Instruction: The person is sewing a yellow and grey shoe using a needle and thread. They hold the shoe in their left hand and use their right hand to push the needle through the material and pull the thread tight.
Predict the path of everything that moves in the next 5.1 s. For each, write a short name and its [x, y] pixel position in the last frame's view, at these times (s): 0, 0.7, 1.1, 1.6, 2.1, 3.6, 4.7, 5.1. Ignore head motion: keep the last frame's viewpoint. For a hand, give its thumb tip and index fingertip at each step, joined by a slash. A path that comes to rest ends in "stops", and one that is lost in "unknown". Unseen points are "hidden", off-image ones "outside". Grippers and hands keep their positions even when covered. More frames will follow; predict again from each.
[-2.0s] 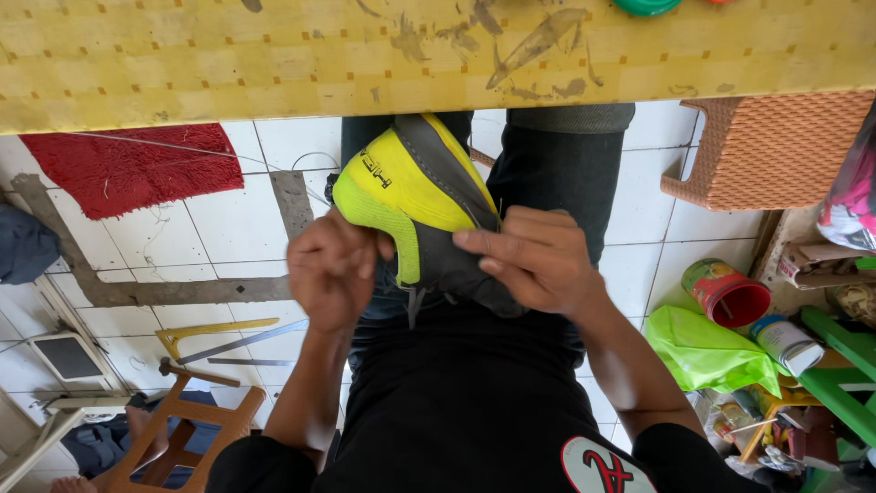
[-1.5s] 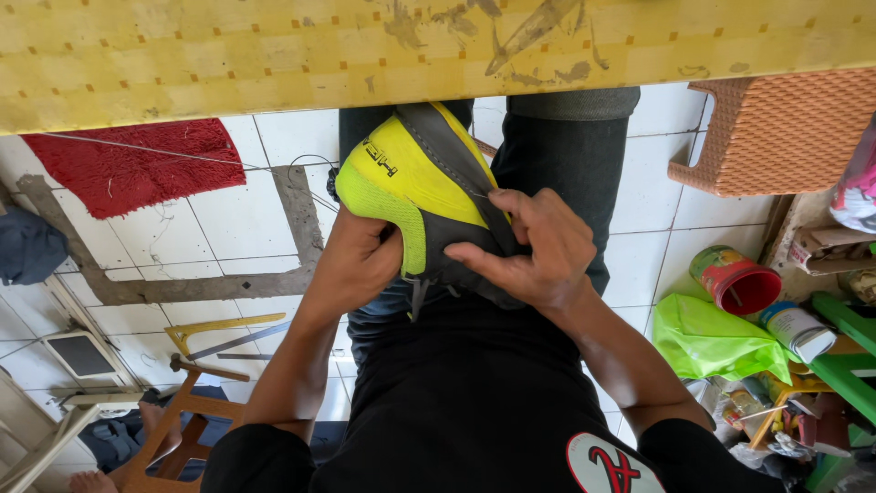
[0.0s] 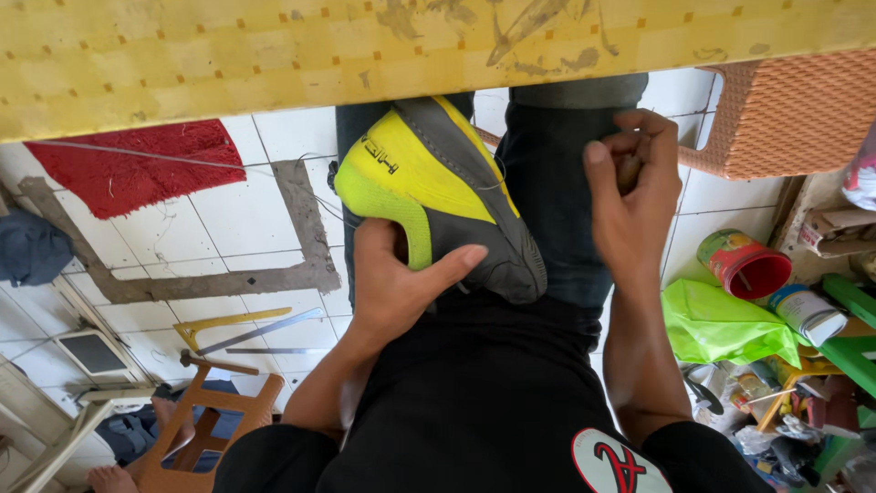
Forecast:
sewing needle with handle: [626, 170] [520, 228] [517, 223] [518, 217] [517, 216] [528, 197] [492, 185] [492, 187]
grey sewing thread: [493, 183] [493, 183] [493, 183] [493, 183] [493, 183] [493, 183] [218, 186] [226, 186]
left hand: [479, 257]/[446, 199] [463, 237]/[449, 202] [464, 234]/[452, 202] [465, 233]/[452, 203] [462, 229]/[455, 207] [469, 230]/[453, 209] [393, 221]/[406, 219] [411, 217]/[400, 250]
right hand: [605, 141]/[622, 119] [501, 212]/[482, 203] [503, 210]/[485, 202] [505, 205]/[487, 201] [510, 205]/[489, 206] [501, 197]/[521, 202] [508, 189]/[531, 202] [506, 188]/[529, 200]

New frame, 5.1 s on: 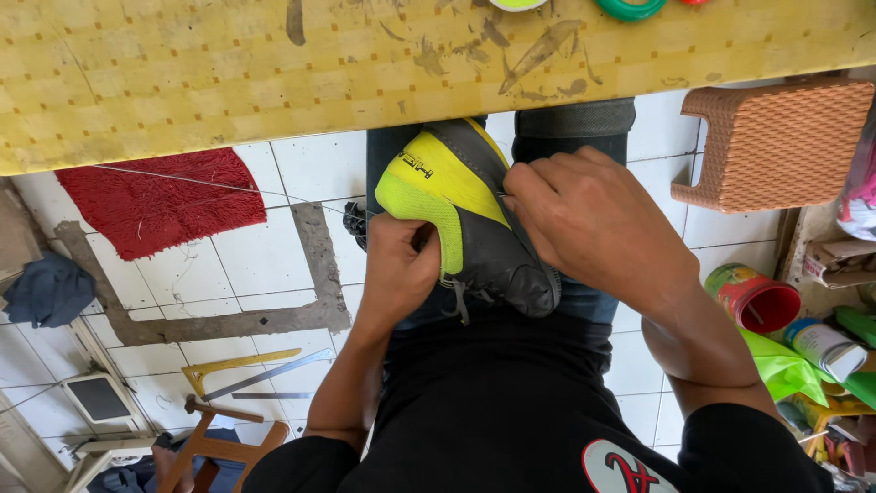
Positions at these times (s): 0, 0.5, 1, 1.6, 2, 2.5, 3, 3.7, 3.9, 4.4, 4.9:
sewing needle with handle: [504, 196] hidden hidden [541, 223] [544, 223] [539, 220] [488, 205] [512, 201] [518, 200] [534, 198] [576, 213]
grey sewing thread: [281, 194] [287, 195] [504, 195] [501, 200] [501, 199] [501, 200] [275, 194] [283, 195] [283, 187] [513, 199] [519, 202]
left hand: [433, 227]/[423, 255] [439, 222]/[423, 247] [464, 215]/[460, 183] [462, 218]/[461, 187] [466, 223]/[462, 183] [462, 222]/[462, 184] [452, 220]/[457, 205] [421, 226]/[418, 252] [436, 224]/[426, 252] [440, 212]/[445, 232] [439, 217]/[431, 259]
right hand: [516, 196]/[536, 205] [521, 193]/[537, 207] [577, 203]/[564, 194] [530, 218]/[514, 203] [526, 214]/[508, 201] [522, 212]/[505, 207] [501, 203]/[514, 207] [542, 208]/[528, 218] [530, 198]/[534, 216] [550, 189]/[568, 199] [559, 213]/[552, 224]

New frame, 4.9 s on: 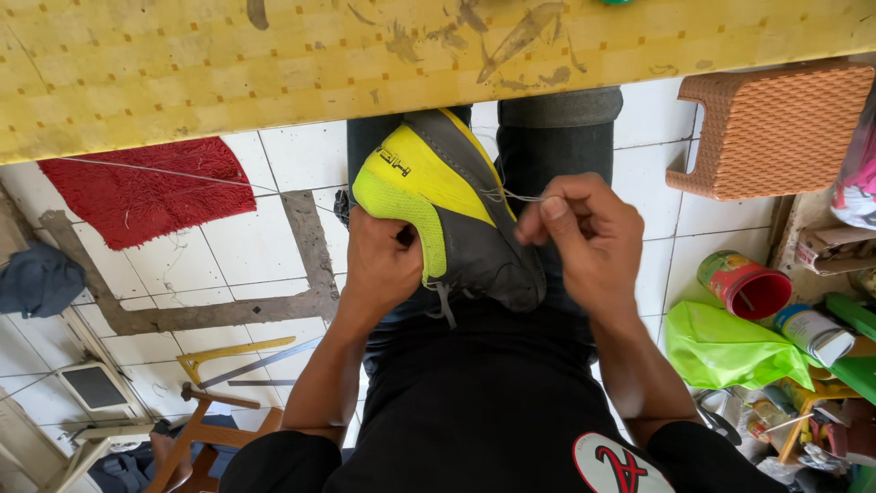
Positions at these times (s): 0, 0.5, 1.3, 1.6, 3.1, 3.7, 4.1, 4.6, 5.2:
yellow and grey shoe: [446, 208] [445, 209] [437, 215] [434, 212] [430, 210] [423, 225] [440, 208] stops
sewing needle with handle: [561, 207] [579, 213] [557, 201] hidden hidden [599, 219] [563, 223] [518, 227] [517, 225]
grey sewing thread: [504, 194] [513, 195] [490, 198] [503, 229] [468, 222] [531, 169] [486, 195] stops
left hand: [422, 209]/[414, 253] [435, 200]/[428, 241] [406, 214]/[407, 248] [380, 221]/[388, 255] [369, 227]/[381, 190] [389, 260]/[391, 201] [455, 243]/[439, 202] stops
right hand: [544, 207]/[538, 217] [540, 205]/[557, 159] [516, 197]/[512, 200] [578, 242]/[574, 249] [458, 248]/[497, 215] [541, 223]/[572, 170] [569, 200]/[550, 179] [512, 216]/[495, 201] [515, 213]/[495, 199]

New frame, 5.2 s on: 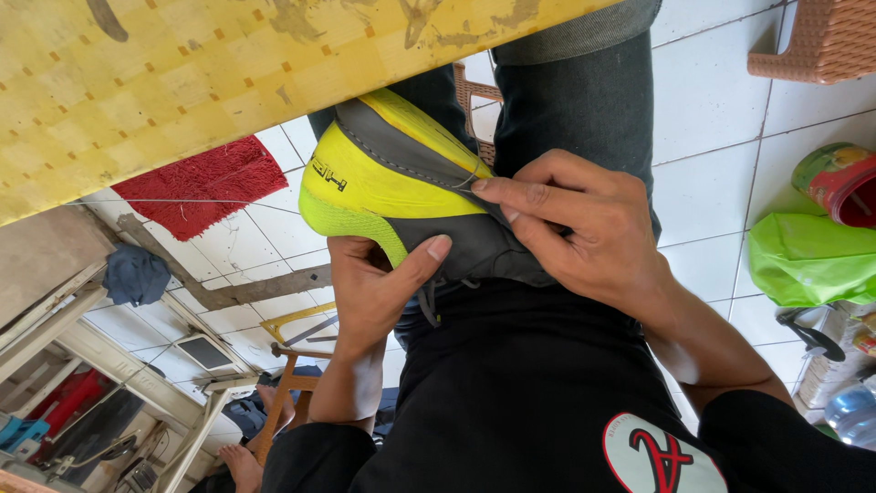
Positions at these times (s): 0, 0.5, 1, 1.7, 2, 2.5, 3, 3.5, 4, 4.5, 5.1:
sewing needle with handle: [513, 208] [471, 189] [457, 187] [459, 188] [467, 185] [480, 181] [492, 177] [522, 191] [523, 174] [553, 207] hidden
grey sewing thread: [469, 177] [469, 177] [469, 177] [367, 260] [232, 209] [214, 219] [474, 177] [472, 183] [471, 174] [509, 186] [214, 207]
left hand: [446, 238]/[421, 190] [447, 233]/[432, 199] [441, 230]/[424, 193] [355, 260]/[364, 260] [352, 233]/[360, 224] [435, 204]/[430, 180] [403, 200]/[401, 180] [390, 204]/[373, 257] [382, 208]/[381, 248] [362, 221]/[379, 239] [261, 209]/[261, 206]
right hand: [510, 192]/[480, 181] [514, 194]/[478, 185] [479, 184]/[482, 187] [476, 182]/[498, 195] [506, 186]/[502, 199] [529, 178]/[505, 196] [547, 155]/[518, 181] [537, 203]/[534, 210] [497, 146]/[476, 142] [573, 206]/[569, 221] [452, 237]/[509, 227]

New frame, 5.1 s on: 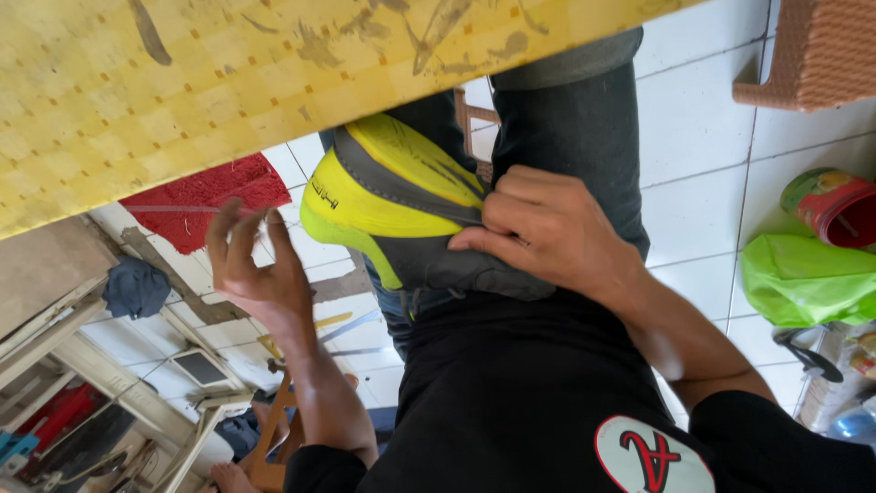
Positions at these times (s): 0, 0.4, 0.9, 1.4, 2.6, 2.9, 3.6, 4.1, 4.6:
sewing needle with handle: hidden hidden hidden [637, 152] [506, 221] [472, 204] [472, 201] [455, 198] [466, 196]
grey sewing thread: [233, 210] [472, 206] [480, 203] [510, 161] [468, 194] [468, 194] [468, 194] [468, 194] [343, 280]
left hand: [272, 215]/[272, 212] [412, 222]/[428, 213] [411, 228]/[424, 202] [402, 259]/[406, 213] [453, 239]/[436, 208] [453, 239]/[442, 214] [449, 237]/[436, 222] [444, 229]/[438, 221] [334, 281]/[345, 287]
right hand: [452, 243]/[505, 234] [457, 244]/[530, 229] [456, 235]/[540, 229] [592, 122]/[635, 100] [504, 211]/[480, 195] [505, 211]/[478, 196] [482, 203]/[497, 203] [467, 197]/[497, 204] [487, 190]/[501, 202]

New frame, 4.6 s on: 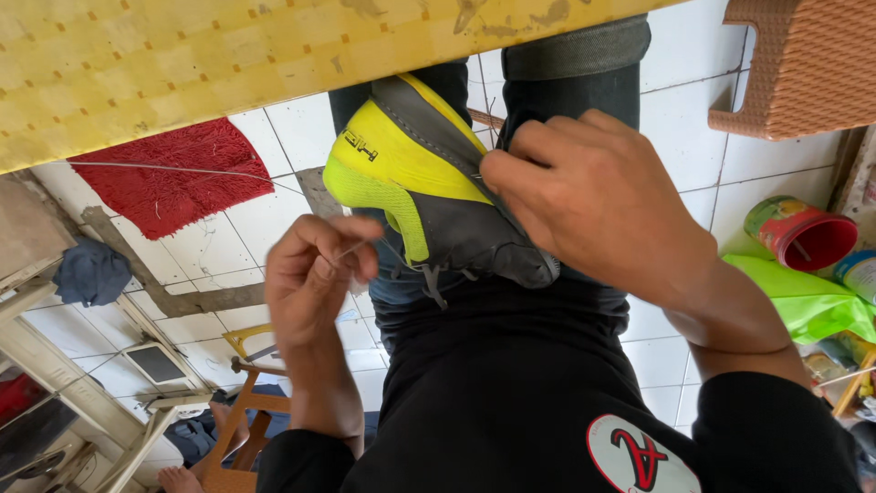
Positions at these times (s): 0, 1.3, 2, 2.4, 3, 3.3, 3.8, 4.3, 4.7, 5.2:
sewing needle with handle: [479, 175] [577, 169] [562, 178] [544, 175] [539, 185] hidden hidden hidden hidden hidden
grey sewing thread: [353, 248] [515, 171] [498, 173] [491, 179] [493, 183] [513, 204] [498, 189] [493, 193] [496, 193] [485, 196]
left hand: [340, 252]/[349, 260] [444, 192]/[440, 170] [424, 200]/[434, 190] [430, 210]/[431, 182] [431, 211]/[423, 169] [431, 209]/[421, 171] [292, 208]/[319, 217] [391, 211]/[404, 210] [423, 218]/[437, 188] [408, 221]/[418, 182]
right hand: [500, 171]/[513, 183] [613, 161]/[602, 168] [531, 171]/[525, 163] [514, 163]/[506, 175] [521, 181]/[519, 190] [573, 197]/[566, 225] [468, 229]/[527, 209] [466, 224]/[541, 220] [468, 222]/[546, 222] [465, 224]/[525, 218]

